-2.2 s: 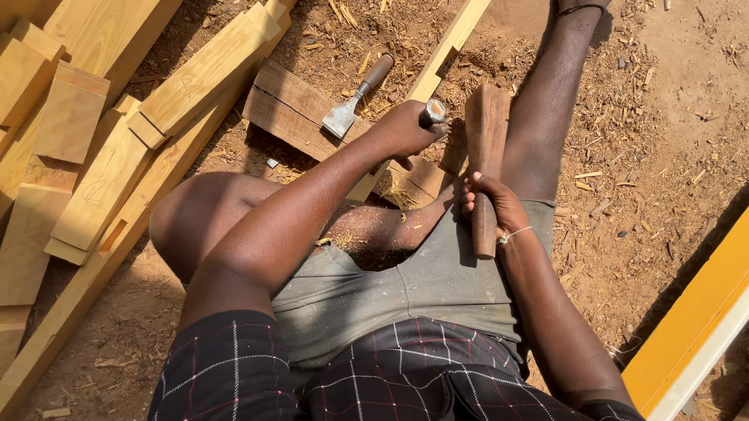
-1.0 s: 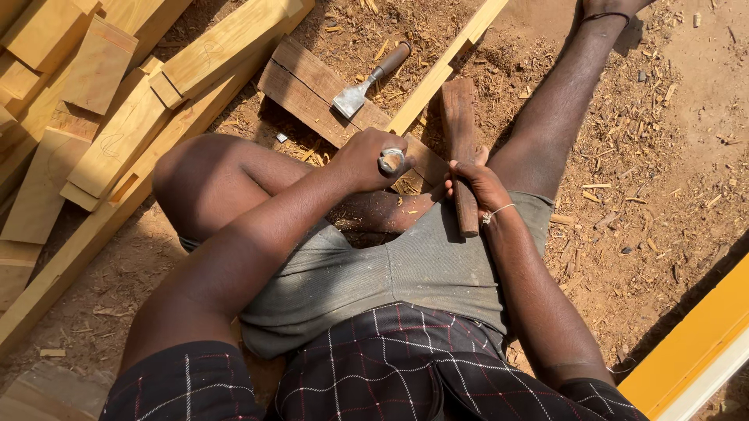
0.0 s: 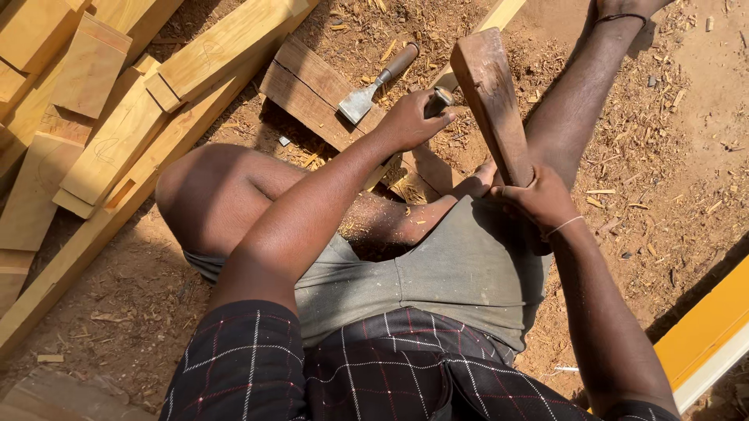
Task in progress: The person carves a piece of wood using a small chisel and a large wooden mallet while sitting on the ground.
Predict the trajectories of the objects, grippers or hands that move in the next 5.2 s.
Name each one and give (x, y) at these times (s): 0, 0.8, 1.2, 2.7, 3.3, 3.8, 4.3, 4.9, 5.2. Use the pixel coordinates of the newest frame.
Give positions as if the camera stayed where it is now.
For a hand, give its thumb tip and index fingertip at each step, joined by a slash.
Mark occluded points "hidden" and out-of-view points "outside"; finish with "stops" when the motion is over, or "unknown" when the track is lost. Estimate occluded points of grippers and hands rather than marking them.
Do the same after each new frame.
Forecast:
large wooden mallet: (497, 123) (501, 143) (494, 149) (550, 121) (477, 109) (499, 153) (494, 162) (484, 151) (483, 140)
narrow chisel with dark handle and metal cap: (433, 108) (429, 92) (415, 158) (435, 119) (433, 115) (429, 118) (420, 95) (401, 126) (357, 169)
left hand: (456, 117)/(447, 103) (455, 102)/(440, 102) (434, 164)/(415, 156) (442, 136)/(446, 134) (445, 128)/(441, 120) (442, 128)/(425, 131) (444, 108)/(423, 113) (424, 141)/(413, 134) (377, 178)/(373, 170)
right hand: (497, 194)/(513, 188) (482, 188)/(492, 187) (478, 187)/(485, 187) (506, 186)/(519, 175) (509, 186)/(530, 161) (484, 184)/(485, 188) (482, 187)/(484, 189) (472, 172)/(469, 178) (470, 158)/(466, 169)

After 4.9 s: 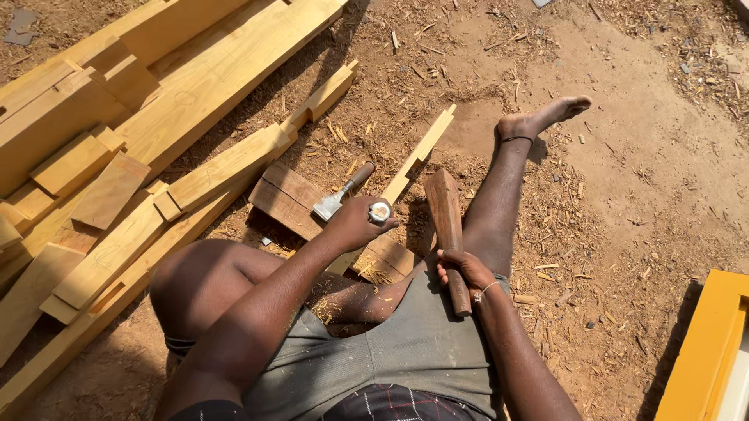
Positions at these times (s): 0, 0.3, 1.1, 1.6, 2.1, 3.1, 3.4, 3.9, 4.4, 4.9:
large wooden mallet: (448, 234) (449, 227) (460, 224) (494, 213) (474, 174) (457, 216) (456, 215) (456, 219) (557, 177) (474, 229)
narrow chisel with dark handle and metal cap: (377, 216) (354, 263) (376, 248) (393, 232) (410, 193) (416, 189) (403, 226) (402, 224) (412, 201) (404, 188)
left hand: (396, 227)/(387, 222) (360, 261)/(356, 254) (393, 238)/(385, 236) (403, 230)/(389, 231) (415, 202)/(410, 198) (422, 196)/(415, 203) (405, 233)/(388, 234) (407, 229)/(391, 233) (424, 212)/(415, 204) (423, 203)/(411, 204)
right hand: (441, 252)/(440, 258) (438, 241)/(436, 251) (452, 241)/(451, 247) (469, 253)/(475, 251) (470, 227)/(488, 205) (450, 250)/(456, 250) (448, 248)/(454, 249) (447, 251)/(451, 252) (500, 233)/(517, 213) (464, 259)/(467, 262)

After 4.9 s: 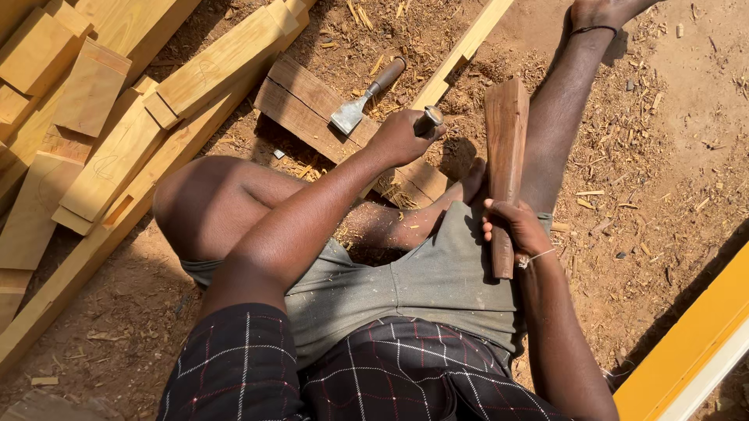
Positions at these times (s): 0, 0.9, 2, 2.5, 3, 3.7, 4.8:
large wooden mallet: (506, 170) (456, 182) (442, 209) stops
narrow chisel with dark handle and metal cap: (424, 124) (356, 78) (362, 104) stops
wide chisel with brown wooden handle: (366, 97) (366, 97) (411, 119) hidden hidden hidden (414, 153)
left hand: (447, 133)/(431, 132) (369, 103)/(373, 84) (444, 137)/(421, 131) (444, 172)/(435, 163) (432, 183)/(440, 144) (383, 125)/(404, 126) (430, 172)/(429, 134)
right hand: (488, 201)/(492, 203) (457, 204)/(465, 197) (471, 194)/(475, 188) (419, 163)/(452, 106) (395, 153)/(410, 125) (361, 146)/(374, 128) (487, 155)/(479, 137)

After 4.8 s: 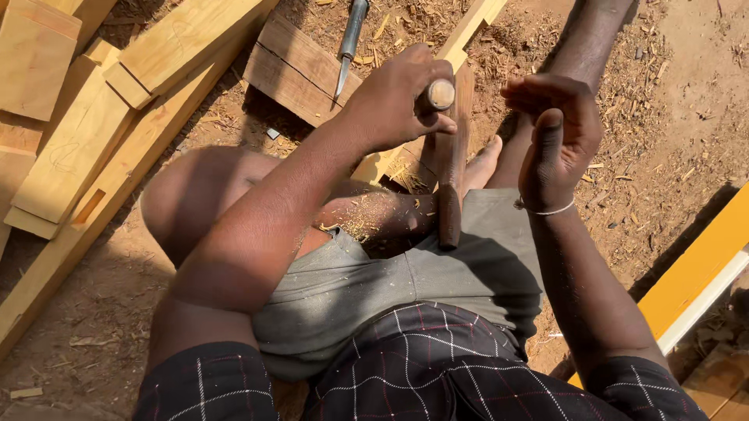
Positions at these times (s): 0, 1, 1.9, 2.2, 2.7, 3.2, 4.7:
narrow chisel with dark handle and metal cap: (349, 47) (349, 47) (349, 47) (349, 47) (349, 47) hidden (427, 37)
wide chisel with brown wooden handle: (431, 103) (433, 120) hidden hidden hidden outside (322, 26)
left hand: (450, 127)/(451, 76) (452, 136)/(468, 107) (466, 161)/(460, 148) (469, 181)/(465, 164) (465, 187)/(467, 171) outside (422, 43)/(427, 34)
right hand: (550, 113)/(530, 84) (338, 142)/(343, 84) (357, 143)/(375, 98) (362, 177)/(367, 122) (365, 181)/(383, 136) (481, 130)/(494, 112) (457, 139)/(462, 112)

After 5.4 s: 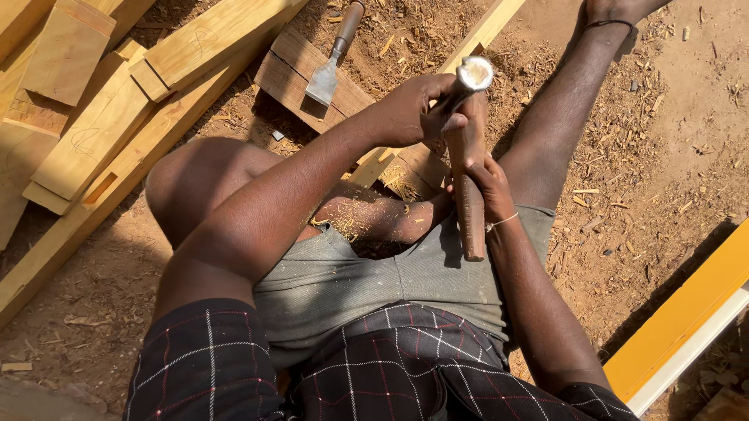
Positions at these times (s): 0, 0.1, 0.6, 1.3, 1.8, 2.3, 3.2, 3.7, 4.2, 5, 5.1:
large wooden mallet: (468, 170) (483, 162) (517, 146) (587, 247) (512, 122) outside (670, 149) (517, 154) (479, 175) (472, 178) (473, 177)
narrow chisel with dark handle and metal cap: (460, 91) (446, 110) (430, 91) (415, 102) (425, 142) (429, 118) (451, 108) (445, 134) (443, 123) (455, 124) (440, 127)
left hand: (462, 128)/(466, 102) (462, 128)/(460, 100) (450, 111)/(452, 97) (456, 111)/(444, 111) (454, 146)/(450, 124) (448, 115)/(431, 127) (463, 113)/(451, 115) (447, 131)/(444, 130) (442, 132)/(436, 126) (440, 141)/(442, 121) (439, 149)/(435, 125)
right hand: (466, 160)/(460, 156) (478, 165)/(472, 156) (488, 201)/(488, 160) (573, 222)/(628, 163) (478, 170)/(523, 134) (531, 160)/(562, 150) (525, 173)/(568, 157) (475, 208)/(499, 175) (454, 166)/(449, 173) (452, 169)/(476, 166) (451, 161)/(444, 166)

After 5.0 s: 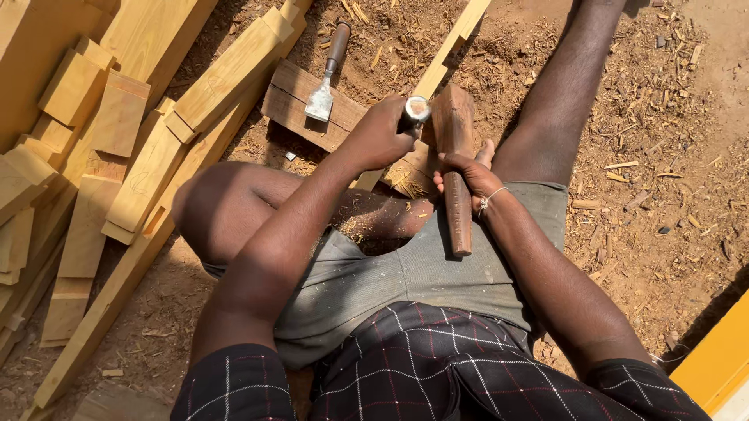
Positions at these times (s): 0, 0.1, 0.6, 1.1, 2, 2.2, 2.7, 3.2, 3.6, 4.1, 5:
large wooden mallet: (455, 164) (456, 163) (454, 158) (450, 156) (512, 96) (542, 58) (482, 162) (462, 151) (574, 121) (537, 90) (462, 160)
narrow chisel with dark handle and metal cap: (411, 116) (397, 123) (389, 128) (373, 169) (416, 104) (416, 104) (416, 87) (380, 103) (387, 88) (407, 106) (411, 104)
left hand: (414, 134)/(412, 115) (415, 143)/(406, 120) (421, 127)/(404, 125) (404, 152)/(386, 156) (426, 112)/(425, 100) (430, 112)/(429, 102) (421, 103)/(412, 102) (413, 103)/(391, 114) (416, 89)/(403, 90) (428, 112)/(415, 111) (424, 113)/(417, 105)
right hand: (444, 158)/(475, 149) (440, 151)/(442, 156) (438, 147)/(443, 150) (435, 147)/(439, 153) (482, 126)/(485, 122) (504, 74)/(522, 61) (470, 157)/(467, 159) (451, 155)/(451, 159) (544, 154)/(555, 81) (503, 95)/(546, 30) (448, 157)/(447, 160)

